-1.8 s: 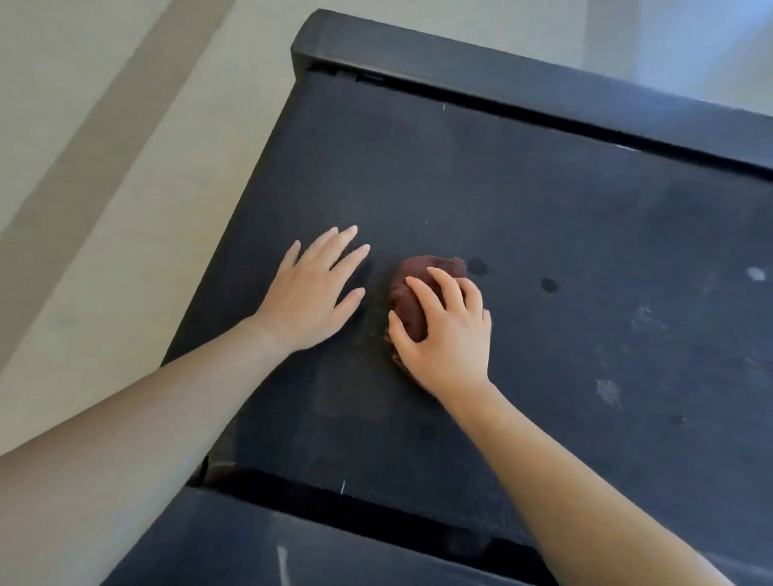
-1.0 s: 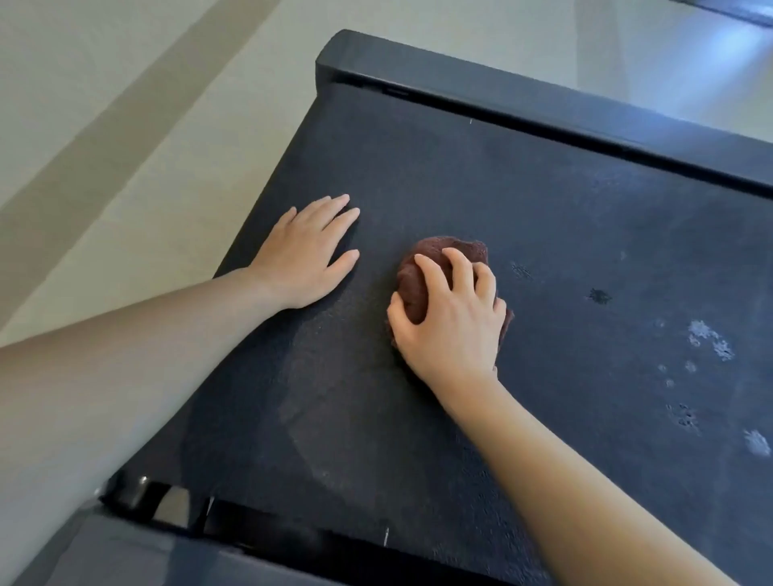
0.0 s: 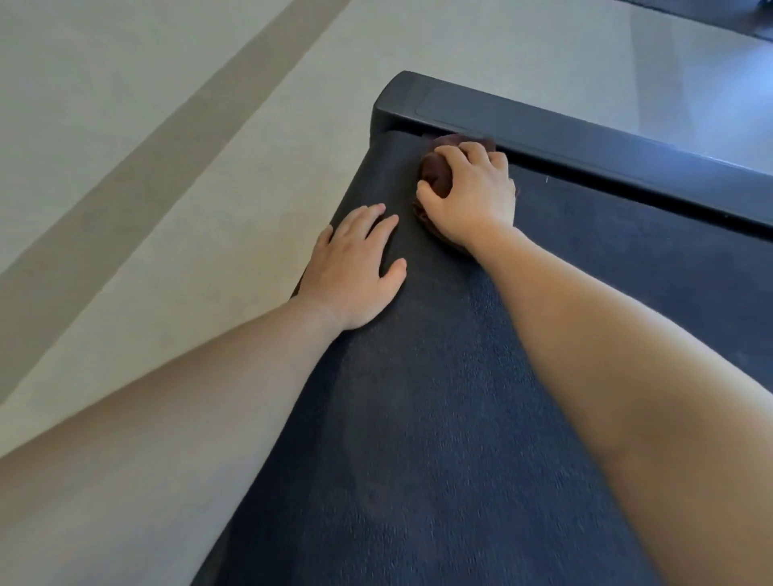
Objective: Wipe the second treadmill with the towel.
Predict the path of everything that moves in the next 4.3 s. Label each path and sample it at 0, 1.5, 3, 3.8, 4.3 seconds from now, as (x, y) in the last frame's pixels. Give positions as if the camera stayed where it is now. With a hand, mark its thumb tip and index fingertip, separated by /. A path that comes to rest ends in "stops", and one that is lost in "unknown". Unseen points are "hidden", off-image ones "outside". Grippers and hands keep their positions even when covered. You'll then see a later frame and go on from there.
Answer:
brown towel: (463, 188) (449, 273) (372, 310) (274, 456) outside
left hand: (402, 256)/(395, 211) (346, 320)/(335, 270) (289, 393)/(280, 331) (160, 575)/(172, 493) (317, 515)/(330, 441)
right hand: (422, 180)/(440, 150) (400, 277)/(414, 236) (315, 322)/(339, 270) (185, 474)/(224, 400) outside/(422, 545)

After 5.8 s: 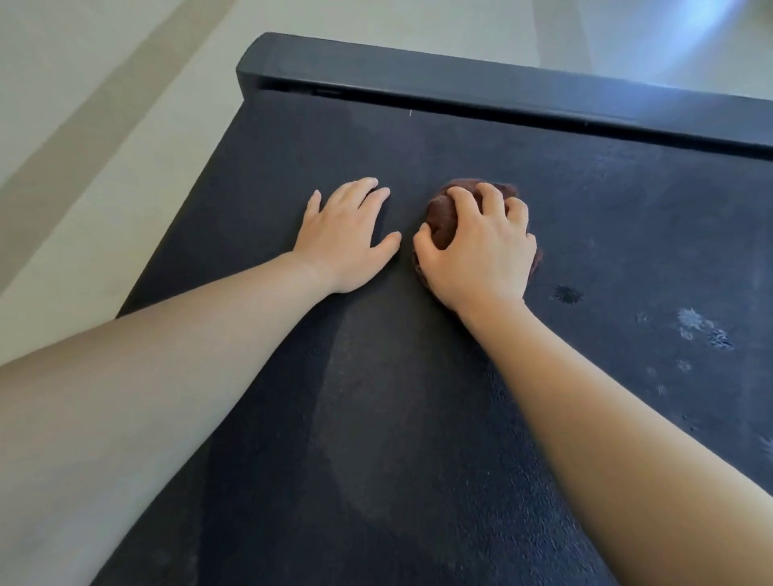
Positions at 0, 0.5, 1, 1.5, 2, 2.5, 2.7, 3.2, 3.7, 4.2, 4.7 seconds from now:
brown towel: (473, 236) (438, 150) (427, 140) (512, 254) (508, 182) (514, 168) (550, 238) (571, 203) (574, 165) (650, 409) (659, 348)
left hand: (397, 230)/(385, 183) (379, 199)/(358, 155) (380, 198)/(358, 157) (396, 248)/(386, 204) (438, 204)/(432, 162) (440, 204)/(432, 164) (442, 211)/(431, 174) (489, 224)/(487, 186) (487, 227)/(488, 192) (504, 262)/(496, 217) (555, 369)/(532, 309)
right hand: (426, 221)/(453, 195) (395, 140)/(412, 113) (387, 139)/(400, 113) (465, 250)/(491, 213) (467, 168)/(487, 143) (476, 158)/(496, 133) (507, 229)/(532, 199) (531, 189)/(551, 166) (536, 160)/(551, 136) (598, 423)/(607, 359) (607, 358)/(617, 300)

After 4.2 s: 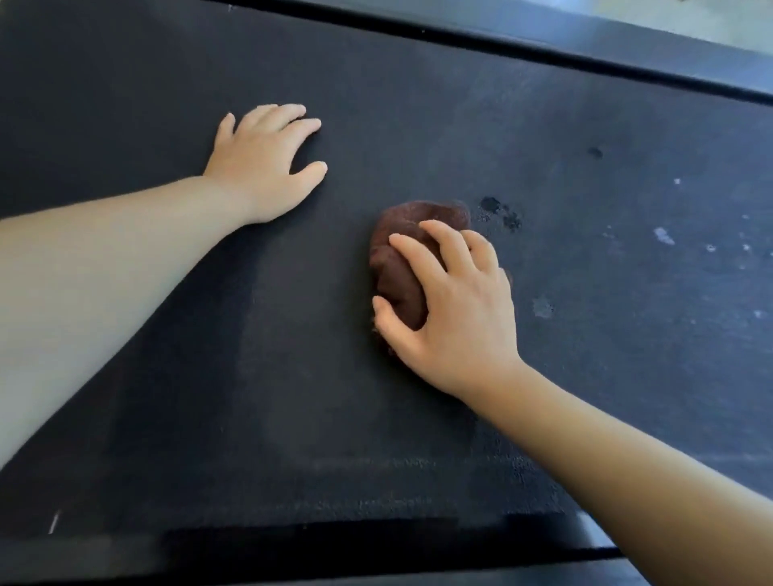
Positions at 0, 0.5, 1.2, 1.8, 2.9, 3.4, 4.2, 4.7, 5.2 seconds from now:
brown towel: (429, 275) (451, 227) (481, 312) (588, 397) (521, 173) (491, 77) (473, 65) (568, 138) (653, 216)
left hand: (321, 161)/(314, 116) (358, 255)/(341, 202) (339, 325)/(331, 268) (455, 363)/(450, 297) (452, 176)/(441, 131) (456, 133)/(439, 93) (455, 134)/(440, 94) (453, 134)/(438, 98) (570, 179)/(558, 141)
right hand: (380, 292)/(398, 238) (398, 236)/(415, 185) (425, 323)/(437, 266) (543, 411)/(549, 348) (479, 161)/(494, 129) (455, 65)/(464, 42) (444, 58)/(443, 35) (537, 132)/(544, 104) (620, 202)/(630, 171)

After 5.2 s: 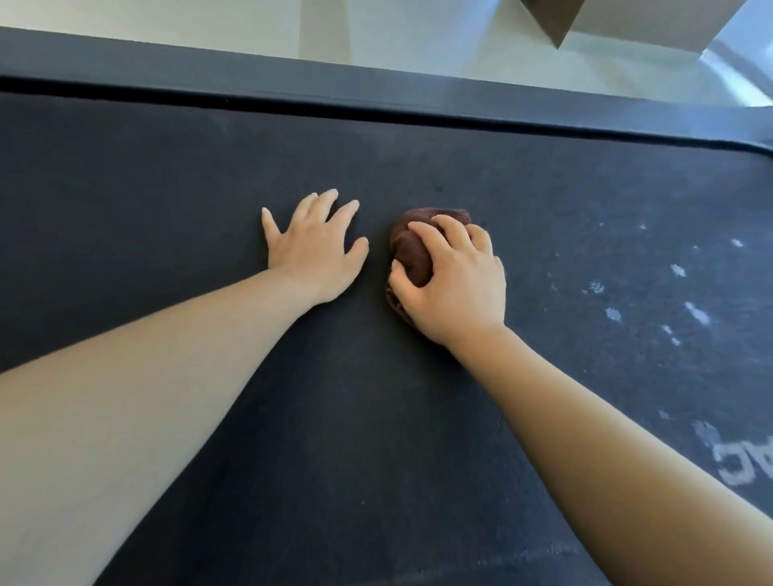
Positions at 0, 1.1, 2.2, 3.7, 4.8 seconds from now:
brown towel: (438, 268) (451, 184) (519, 245) (476, 509) (548, 187)
left hand: (362, 235)/(353, 197) (355, 192)/(333, 158) (414, 248)/(395, 213) (314, 431)/(311, 373) (521, 229)/(499, 191)
right hand: (395, 259)/(413, 223) (413, 177)/(430, 156) (487, 252)/(483, 214) (436, 572)/(424, 484) (520, 179)/(524, 156)

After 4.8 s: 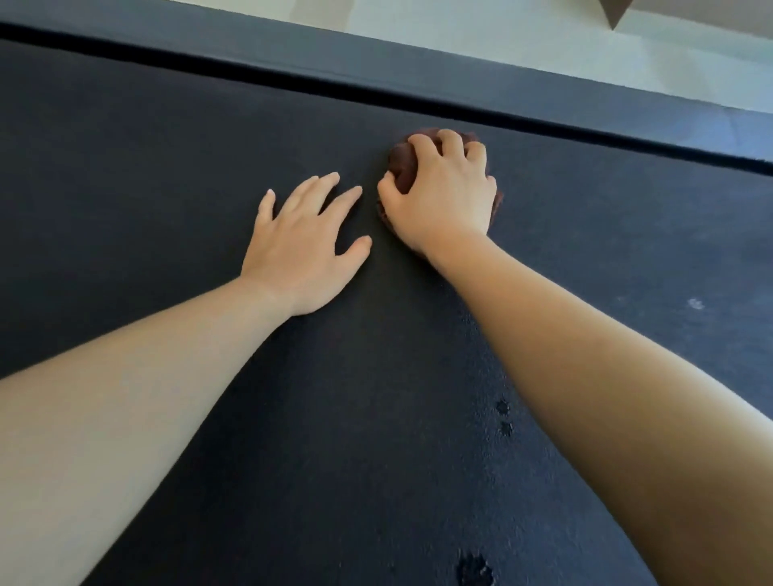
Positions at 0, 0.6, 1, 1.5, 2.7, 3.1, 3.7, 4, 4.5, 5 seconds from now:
brown towel: (436, 187) (449, 146) (495, 300) (484, 538) (659, 500) (580, 248) (543, 167) (615, 249) (730, 584) outside
left hand: (366, 235)/(357, 182) (363, 233)/(357, 183) (366, 234)/(354, 188) (347, 342)/(351, 290) (476, 416)/(484, 347) (477, 243)/(477, 203) (478, 245)/(479, 203) (479, 248)/(476, 210) (551, 467)/(540, 378) (559, 479)/(544, 390)
right hand: (389, 171)/(414, 143) (409, 135)/(424, 107) (446, 292)/(468, 246) (429, 579)/(434, 474) (595, 493)/(611, 417) (535, 234)/(549, 193) (510, 158)/(515, 128) (579, 236)/(593, 198) outside/(675, 515) outside/(697, 582)

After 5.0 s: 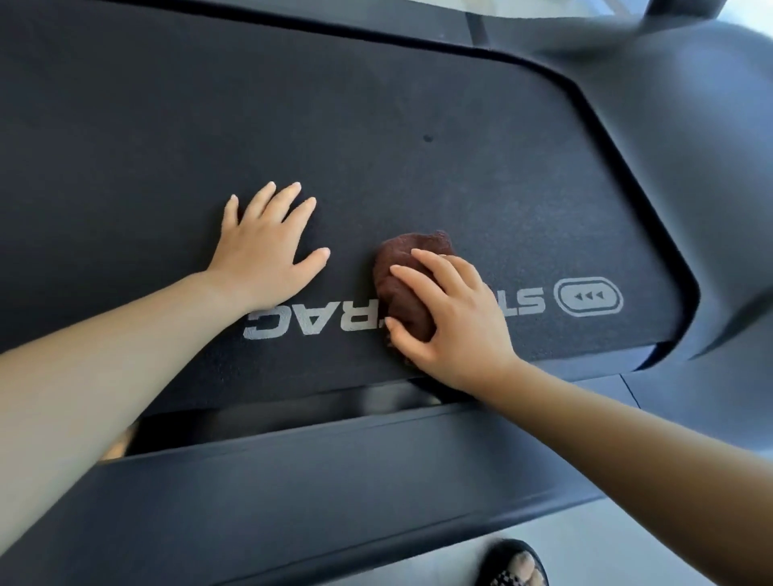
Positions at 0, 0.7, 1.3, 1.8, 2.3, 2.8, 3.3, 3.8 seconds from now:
brown towel: (424, 297) (439, 199) (391, 69) (426, 81) (525, 204) (505, 207) (480, 116) (451, 73)
left hand: (323, 246)/(311, 196) (382, 180)/(382, 147) (377, 134)/(372, 105) (378, 137)/(373, 107) (392, 162)/(392, 139) (439, 222)/(422, 181) (426, 116)/(407, 88) (431, 115)/(412, 88)
right hand: (390, 317)/(397, 272) (405, 193)/(417, 163) (363, 60)/(362, 37) (398, 73)/(404, 55) (494, 196)/(504, 169) (470, 196)/(478, 166) (455, 98)/(459, 76) (429, 66)/(426, 44)

